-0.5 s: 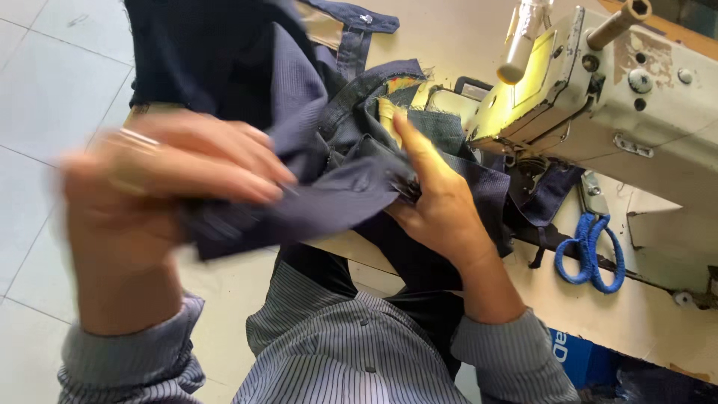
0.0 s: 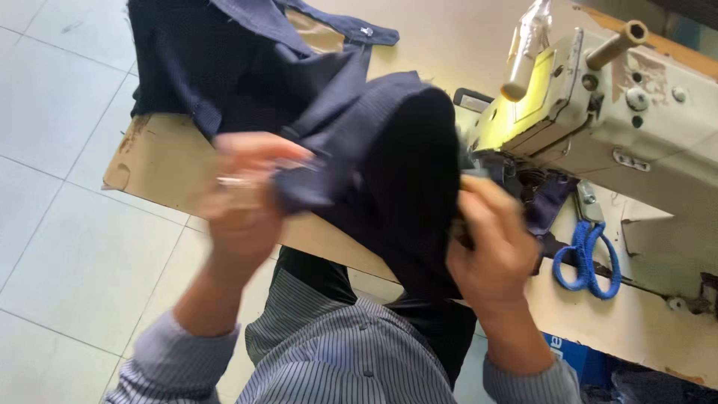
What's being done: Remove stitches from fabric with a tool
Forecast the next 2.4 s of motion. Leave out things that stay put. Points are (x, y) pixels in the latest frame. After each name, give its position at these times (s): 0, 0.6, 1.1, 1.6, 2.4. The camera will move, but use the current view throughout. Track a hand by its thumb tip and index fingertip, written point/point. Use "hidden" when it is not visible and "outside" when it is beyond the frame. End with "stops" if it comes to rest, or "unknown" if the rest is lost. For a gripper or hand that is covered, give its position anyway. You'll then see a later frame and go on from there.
small black thread snips: (405, 207) (402, 220) (390, 209) (392, 211) (411, 189)
left hand: (290, 175)/(301, 169) (341, 215)/(353, 222) (359, 185)/(360, 193) (354, 100)/(353, 119) (406, 163)/(403, 164)
right hand: (464, 209)/(455, 186) (367, 234)/(375, 224) (353, 218)/(375, 225) (373, 200)/(379, 227) (380, 187)/(388, 203)

